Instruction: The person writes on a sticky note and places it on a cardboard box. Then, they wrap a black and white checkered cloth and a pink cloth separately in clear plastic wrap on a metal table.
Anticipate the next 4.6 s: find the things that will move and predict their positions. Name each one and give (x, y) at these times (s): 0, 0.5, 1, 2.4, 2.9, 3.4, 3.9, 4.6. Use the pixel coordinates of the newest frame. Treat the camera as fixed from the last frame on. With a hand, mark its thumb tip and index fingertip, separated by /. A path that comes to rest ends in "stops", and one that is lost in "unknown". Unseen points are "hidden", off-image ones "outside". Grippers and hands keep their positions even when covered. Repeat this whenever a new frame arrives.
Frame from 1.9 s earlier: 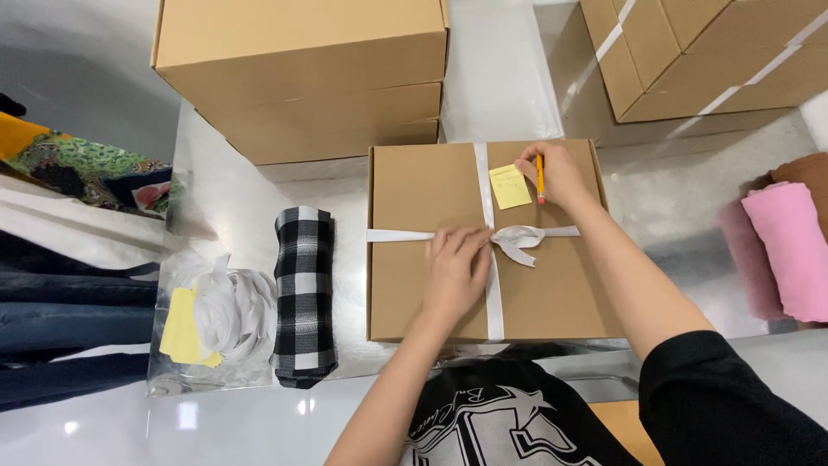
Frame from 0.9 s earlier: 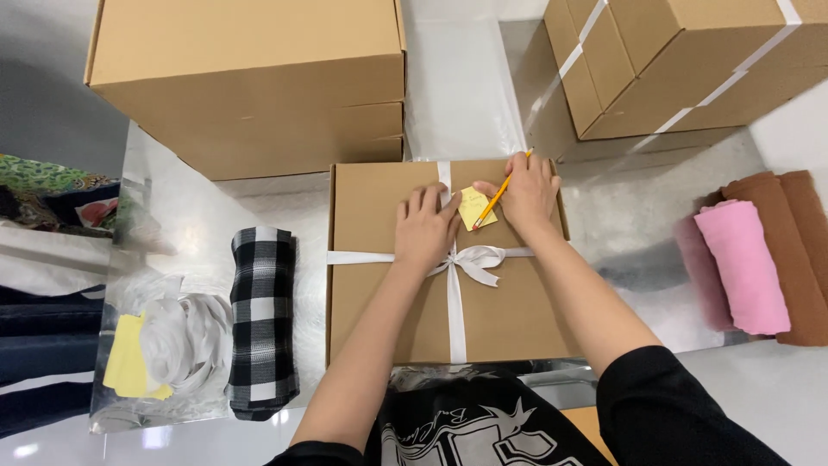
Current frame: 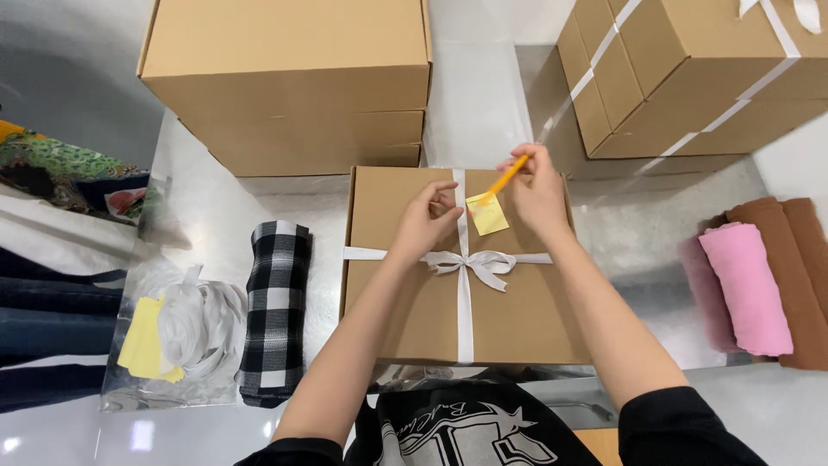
yellow pencil: (506, 179) (297, 184) (276, 192) (274, 178) stops
yellow sticky note with writing: (486, 214) (486, 214) (486, 214) (486, 214) (497, 211) (551, 194) (587, 166) (611, 82)
cardboard box with white ribbon bow: (463, 263) (463, 263) (463, 263) (463, 265) (474, 265) (530, 254) (564, 229) (586, 136)
left hand: (461, 212)/(456, 185) (300, 173)/(314, 184) (281, 187)/(287, 190) (380, 292)/(361, 288) (380, 302)/(363, 297) (417, 312)/(409, 289) (416, 343)/(401, 285) (457, 264)/(433, 204)
right hand: (507, 173)/(515, 154) (369, 205)/(371, 158) (372, 202)/(374, 184) (547, 238)/(574, 208) (594, 337)/(583, 343) (676, 337)/(664, 325) (746, 325)/(712, 310) (753, 202)/(722, 201)

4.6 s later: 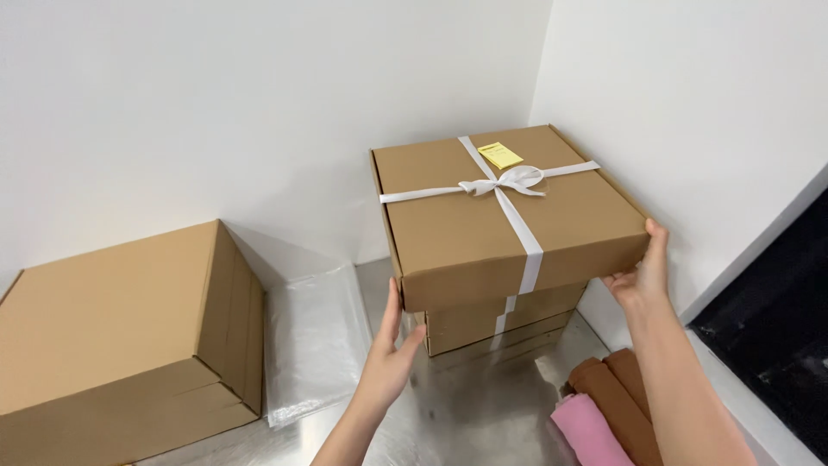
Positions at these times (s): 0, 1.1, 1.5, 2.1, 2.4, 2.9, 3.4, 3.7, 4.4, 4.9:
yellow sticky note with writing: (499, 155) outside outside hidden hidden hidden hidden hidden hidden hidden
cardboard box with white ribbon bow: (502, 201) (615, 74) (566, 86) stops
clear plastic bag: (314, 343) (314, 343) (314, 343) (314, 343) (314, 343) (424, 207) (469, 311) (472, 333) (468, 332) (503, 294)
left hand: (420, 327)/(389, 279) (566, 217)/(573, 168) (523, 276)/(505, 246) (466, 322)/(424, 314) (467, 320)/(424, 312) (458, 323)/(422, 308) (433, 330)/(424, 328) (448, 362)/(437, 347) (437, 355)/(426, 348) (467, 236)/(448, 224)
right hand: (647, 222)/(631, 231) (634, 164)/(660, 126) (585, 226)/(581, 215) (475, 245)/(478, 233) (466, 248)/(470, 230) (474, 233)/(477, 232) (546, 349)/(540, 340) (492, 371)/(495, 348) (502, 366)/(495, 351) (570, 375)/(571, 374)

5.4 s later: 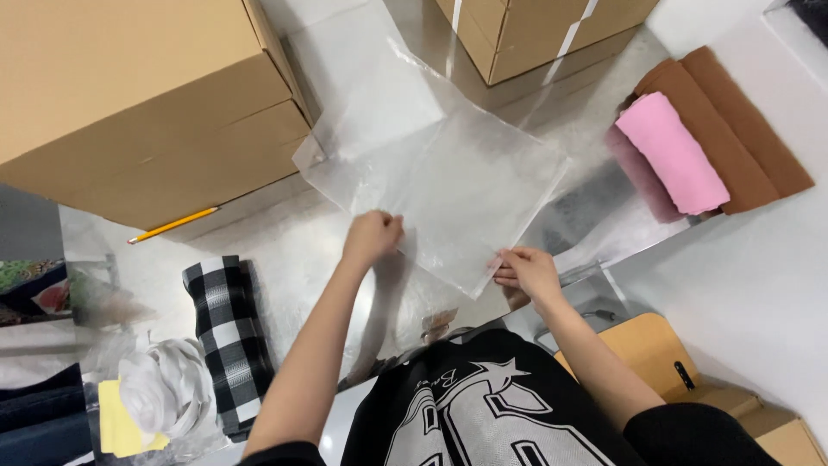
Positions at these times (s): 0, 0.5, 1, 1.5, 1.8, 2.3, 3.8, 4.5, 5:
clear plastic bag: (433, 171) (422, 192) (426, 187) (422, 188) (415, 191) (444, 203) (452, 176) stops
left hand: (400, 218)/(396, 238) (440, 301)/(443, 313) (438, 300)/(443, 317) (399, 297)/(405, 306) (377, 295)/(384, 307) (359, 207)/(350, 199) (474, 273)/(473, 255) (466, 273)/(464, 251) (439, 254)/(438, 224)
right hand: (500, 251)/(501, 254) (434, 306)/(441, 321) (440, 294)/(441, 318) (490, 256)/(485, 270) (559, 221)/(551, 232) (567, 230)/(581, 218) (567, 218)/(567, 202) (518, 237)/(514, 227) (473, 275)/(468, 266)

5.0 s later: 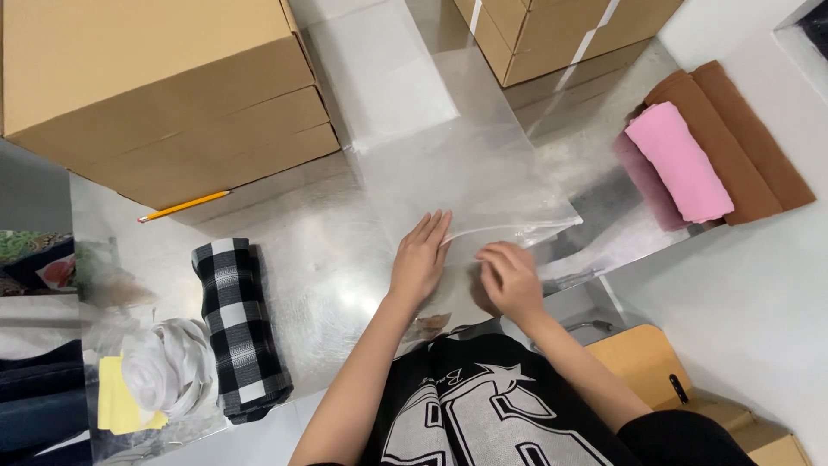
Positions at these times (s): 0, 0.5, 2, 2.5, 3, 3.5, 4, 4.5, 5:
clear plastic bag: (459, 162) (447, 191) (457, 189) (454, 146) (446, 167) (440, 174) (440, 174) (441, 165) (450, 168)
rolled black and white checkered cloth: (242, 329) (242, 329) (242, 329) (242, 329) (232, 318) (343, 268) (489, 253) (535, 255) (527, 291)
left hand: (448, 242)/(449, 212) (442, 244)/(447, 201) (464, 250)/(470, 207) (437, 247)/(428, 206) (251, 304)/(200, 298) (356, 253)/(337, 248) (473, 244)/(452, 226) (437, 273)/(444, 259) (419, 257)/(435, 236)
right hand: (480, 265)/(475, 256) (442, 179)/(441, 146) (415, 162)/(401, 146) (419, 195)/(427, 150) (450, 249)/(445, 219) (428, 257)/(419, 254) (491, 231)/(481, 234) (521, 237)/(517, 240) (510, 301)/(499, 268)

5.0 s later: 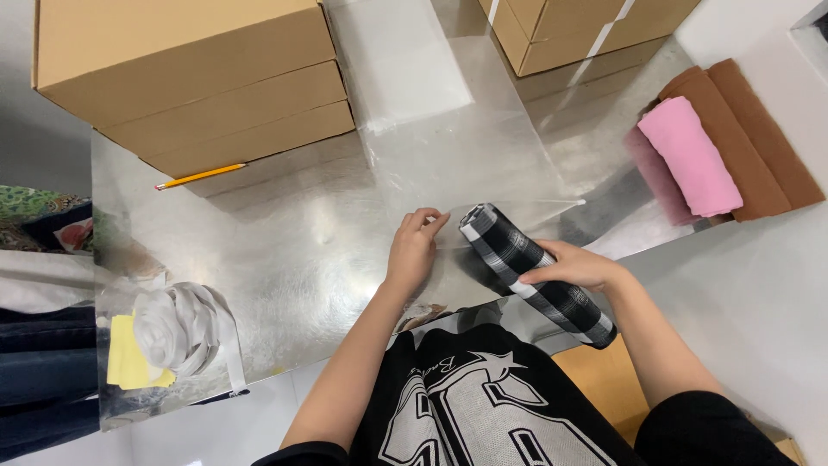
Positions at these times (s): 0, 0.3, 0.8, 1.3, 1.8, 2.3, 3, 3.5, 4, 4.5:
clear plastic bag: (466, 149) (462, 157) (477, 166) (469, 181) (508, 196) (501, 182) (494, 156) (486, 172) (481, 189) (471, 196)
rolled black and white checkered cloth: (536, 274) (516, 246) (484, 179) (474, 192) (508, 205) (485, 155) (464, 90) (461, 93) (463, 101) (462, 116)
left hand: (429, 239)/(446, 219) (429, 243)/(448, 201) (431, 254)/(464, 232) (399, 245)/(381, 231) (454, 261)/(445, 263) (447, 261)/(439, 266) (447, 262)/(436, 269) (431, 243)/(431, 253) (422, 253)/(420, 260) (401, 222)/(382, 204)
right hand: (518, 283)/(509, 253) (500, 224)/(499, 232) (494, 149)/(489, 163) (529, 200)/(536, 207) (496, 248)/(500, 215) (466, 195)/(467, 171) (441, 131)/(446, 100) (516, 211)/(539, 194) (604, 259)/(589, 260) (513, 162)/(521, 141)

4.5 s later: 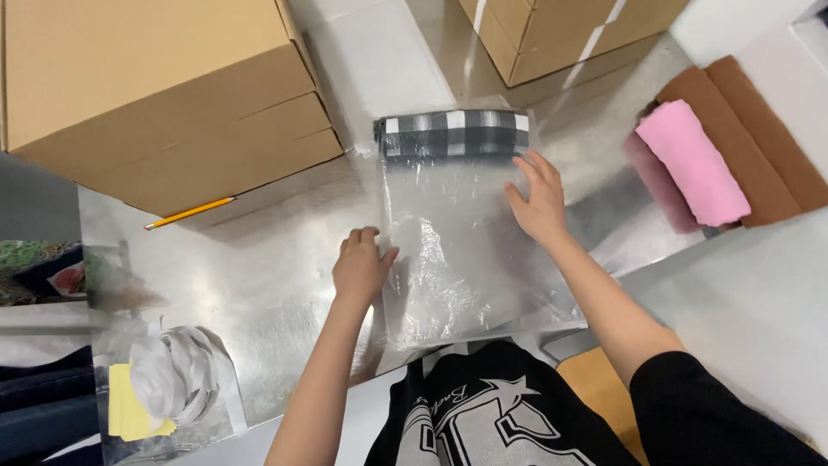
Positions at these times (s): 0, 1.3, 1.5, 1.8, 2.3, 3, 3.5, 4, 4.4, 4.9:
clear plastic bag: (466, 227) (467, 204) (467, 201) (464, 205) (470, 214) (471, 216) (463, 209) (466, 212) (466, 210) (474, 201)
left hand: (396, 253)/(375, 235) (436, 179)/(419, 157) (435, 179)/(418, 156) (423, 191)/(403, 173) (456, 267)/(448, 239) (570, 269)/(563, 225) (562, 210)/(553, 224) (540, 227)/(535, 243) (548, 238)/(543, 256) (396, 292)/(390, 301)
right hand: (508, 183)/(515, 160) (479, 159)/(483, 143) (483, 168)/(485, 146) (511, 187)/(518, 162) (530, 277)/(558, 251) (588, 232)/(584, 224) (565, 216)/(558, 220) (544, 221)/(541, 229) (572, 193)/(565, 197) (586, 200)/(578, 210)

